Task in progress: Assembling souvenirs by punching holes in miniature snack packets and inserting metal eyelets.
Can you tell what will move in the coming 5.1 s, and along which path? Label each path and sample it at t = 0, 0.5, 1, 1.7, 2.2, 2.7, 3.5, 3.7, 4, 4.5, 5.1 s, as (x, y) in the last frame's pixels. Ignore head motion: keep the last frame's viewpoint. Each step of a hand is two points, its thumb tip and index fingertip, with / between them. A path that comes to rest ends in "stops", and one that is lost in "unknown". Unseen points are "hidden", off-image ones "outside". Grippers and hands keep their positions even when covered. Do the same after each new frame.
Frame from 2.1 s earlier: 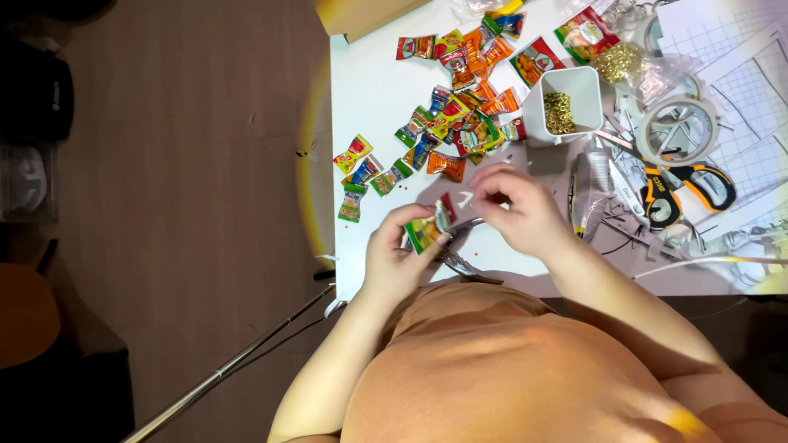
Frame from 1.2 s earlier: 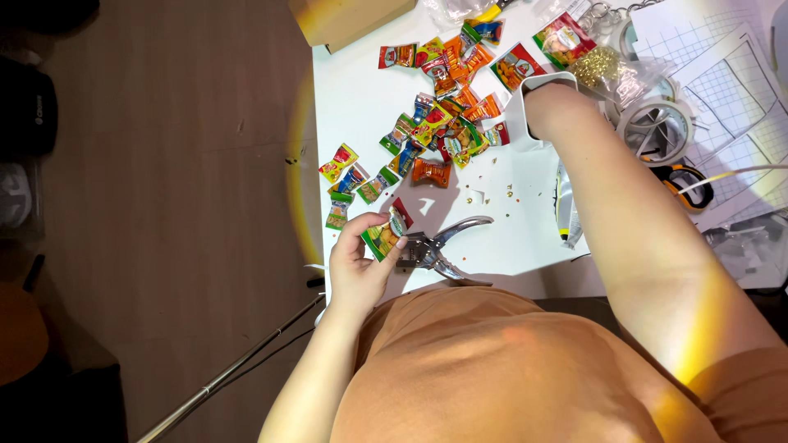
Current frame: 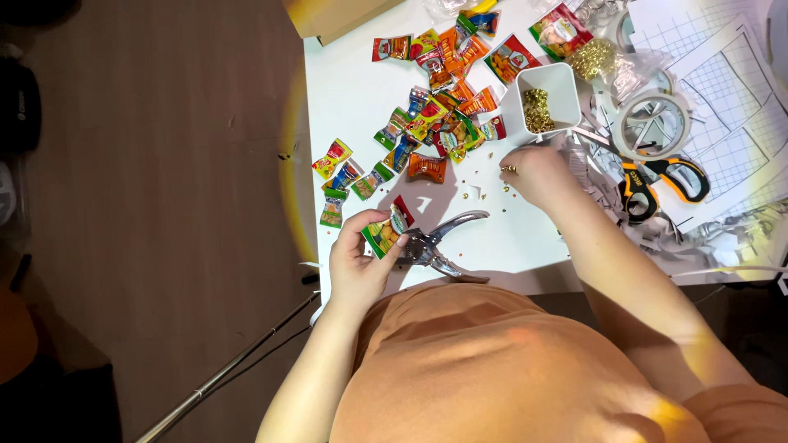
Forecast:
green and red mini snack packet: (387, 228) (385, 230) (388, 231) (394, 230) (406, 237) (416, 249) (430, 281) (432, 280) (433, 279) (425, 281) (421, 248)
left hand: (402, 239)/(381, 217) (401, 238)/(379, 217) (403, 240)/(381, 219) (408, 242)/(384, 217) (424, 246)/(401, 221) (436, 258)/(420, 236) (439, 264)/(444, 254) (441, 262)/(441, 255) (435, 261)/(431, 260) (417, 251)/(414, 251) (434, 273)/(420, 217)
right hand: (506, 171)/(502, 167) (518, 167)/(511, 159) (490, 175)/(489, 169) (453, 222)/(448, 217) (437, 223)/(435, 223) (440, 235)/(428, 210) (456, 273)/(450, 277) (455, 277)/(451, 279) (452, 281)/(449, 283) (455, 291)/(451, 293) (445, 252)/(444, 254)

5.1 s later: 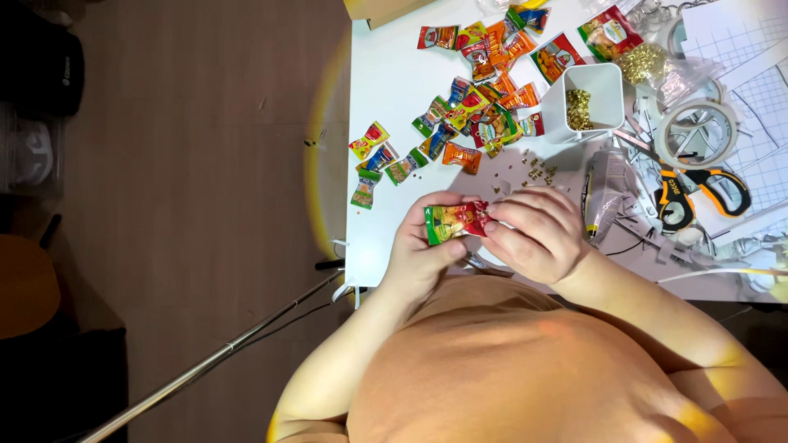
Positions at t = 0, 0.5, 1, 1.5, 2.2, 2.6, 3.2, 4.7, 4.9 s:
green and red mini snack packet: (457, 221) (433, 216) (455, 233) (450, 225) (453, 231) (450, 225) (457, 231) (456, 240) (459, 244)
left hand: (466, 249)/(456, 195) (451, 231)/(435, 198) (469, 243)/(463, 214) (467, 238)/(458, 209) (467, 240)/(461, 212) (462, 236)/(453, 207) (470, 239)/(462, 214) (469, 257)/(463, 224) (473, 263)/(468, 227)
right hand: (482, 225)/(483, 226) (481, 212)/(482, 204) (481, 203)/(481, 210) (482, 203)/(482, 207) (477, 215)/(480, 220) (483, 213)/(481, 209) (488, 209)/(488, 213) (484, 229)/(486, 231) (487, 228)/(488, 233)

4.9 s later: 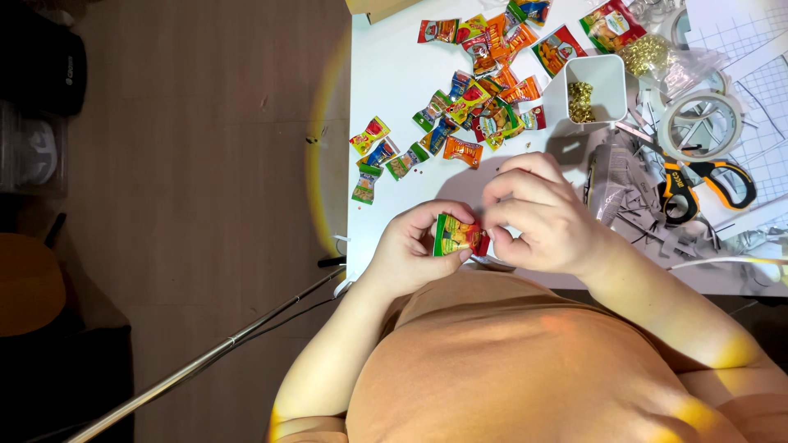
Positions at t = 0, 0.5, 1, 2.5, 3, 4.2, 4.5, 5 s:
green and red mini snack packet: (461, 236) (459, 234) (439, 232) (405, 220) (412, 220) (437, 186) (457, 187) (450, 174)
silver eyelet punch pliers: (478, 252) (478, 252) (478, 252) (479, 278) (484, 271) (468, 245) (477, 251) (485, 236)
left hand: (475, 255)/(470, 219) (475, 252)/(464, 217) (456, 249)/(440, 216) (419, 235)/(414, 204) (426, 235)/(428, 205) (499, 284)/(479, 212) (513, 299)/(507, 234) (530, 276)/(514, 242)
right hand: (488, 220)/(489, 225) (495, 218)/(497, 225) (494, 199)/(510, 210) (570, 317)/(454, 295) (574, 300)/(467, 289) (474, 303)/(455, 262) (478, 294)/(464, 273) (487, 299)/(468, 246)

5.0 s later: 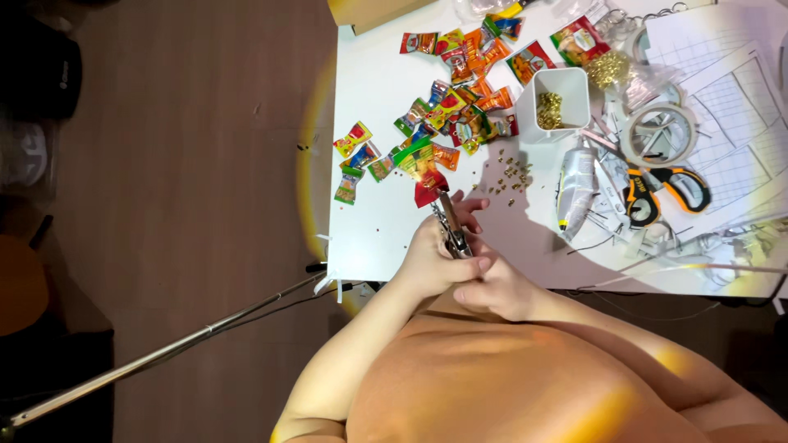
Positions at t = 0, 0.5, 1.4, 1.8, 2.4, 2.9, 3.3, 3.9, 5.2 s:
green and red mini snack packet: (421, 170) (453, 187) (415, 170) (430, 124) hidden hidden hidden hidden hidden
silver eyelet punch pliers: (451, 226) (475, 235) (474, 222) (432, 238) (426, 233) (432, 232) stops
orange and red mini snack packet with green edge: (457, 66) (457, 66) (457, 66) (457, 66) (457, 66) (457, 66) (457, 66) (457, 66) (454, 44)
left hand: (494, 265)/(480, 234) (514, 267)/(497, 242) (411, 171)/(425, 148) (444, 137)/(423, 111) (455, 87)/(444, 75) (444, 99)/(444, 81) (427, 158)/(413, 121) (429, 182)/(414, 151) (458, 61)/(434, 18)
right hand: (456, 289)/(439, 239) (470, 281)/(454, 248) (520, 262)/(448, 245) (453, 275)/(451, 213) (438, 260)/(444, 214) (480, 168)/(484, 149) (476, 152)/(486, 123) (447, 163)/(451, 116) (476, 157)/(475, 141)

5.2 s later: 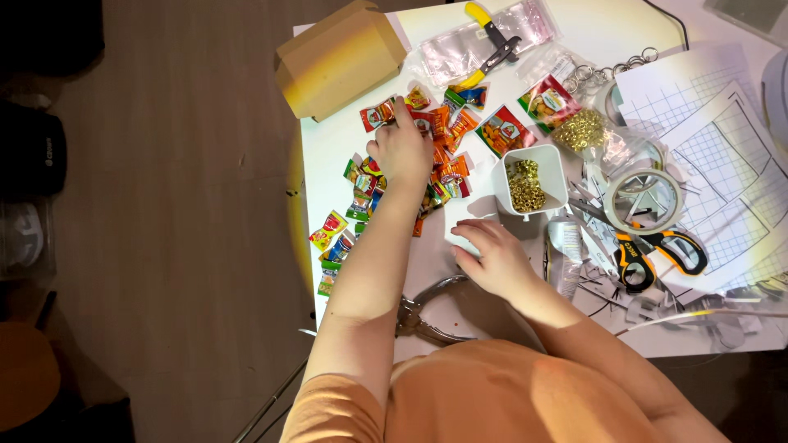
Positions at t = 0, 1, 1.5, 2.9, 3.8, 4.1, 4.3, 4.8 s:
silver eyelet punch pliers: (419, 315) (419, 315) (419, 315) (419, 315) (421, 322) (434, 352) (433, 371) (427, 375)
orange and red mini snack packet with green edge: (421, 123) (452, 282) (433, 265) (434, 283) (368, 319) (357, 320) (366, 316) (374, 316)
left hand: (427, 140)/(396, 103) (451, 296)/(450, 237) (429, 288)/(424, 284) (424, 321)/(414, 270) (388, 336)/(352, 311) (380, 328)/(342, 318) (388, 324)/(351, 315) (399, 324)/(363, 311)
right hand: (457, 246)/(453, 232) (464, 296)/(466, 297) (446, 293)/(445, 288) (446, 302)/(447, 306) (438, 359)/(433, 299) (504, 408)/(437, 370) (517, 409)/(427, 362) (515, 414)/(421, 341)

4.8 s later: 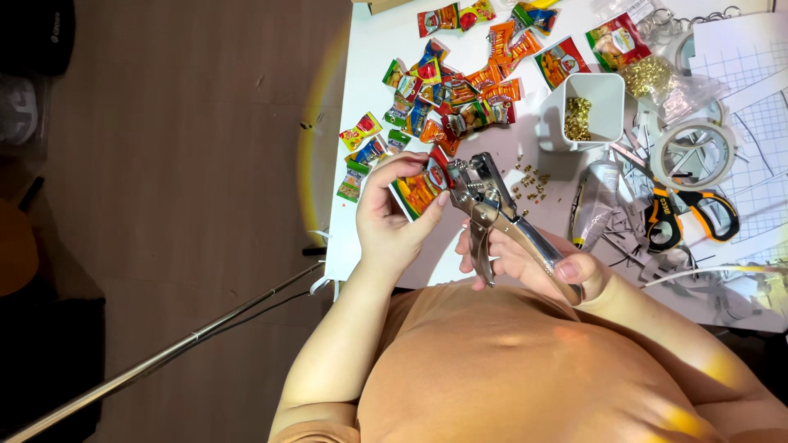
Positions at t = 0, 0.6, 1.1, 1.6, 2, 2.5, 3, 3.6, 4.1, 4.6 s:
silver eyelet punch pliers: (495, 212) (497, 215) (517, 207) hidden (490, 210) (456, 228) (470, 228) stops
orange and red mini snack packet with green edge: (421, 186) (430, 192) (433, 191) (433, 186) (405, 176) (405, 180) (409, 185) (426, 215) (434, 216) (461, 217)
left hand: (449, 194)/(416, 170) (459, 197)/(427, 175) (465, 198)/(434, 175) (461, 194)/(429, 170) (427, 182)/(390, 161) (429, 189)/(391, 168) (430, 195)/(397, 171) (446, 230)/(423, 200) (454, 230)/(430, 205) (480, 230)/(459, 206)
right hand: (565, 281)/(466, 216) (578, 280)/(472, 216) (537, 298)/(478, 244) (609, 273)/(466, 223) (473, 265)/(480, 192) (454, 270)/(454, 222) (526, 189)/(524, 182) (524, 183)/(523, 176) (513, 188)/(510, 183) (497, 217)/(499, 210)

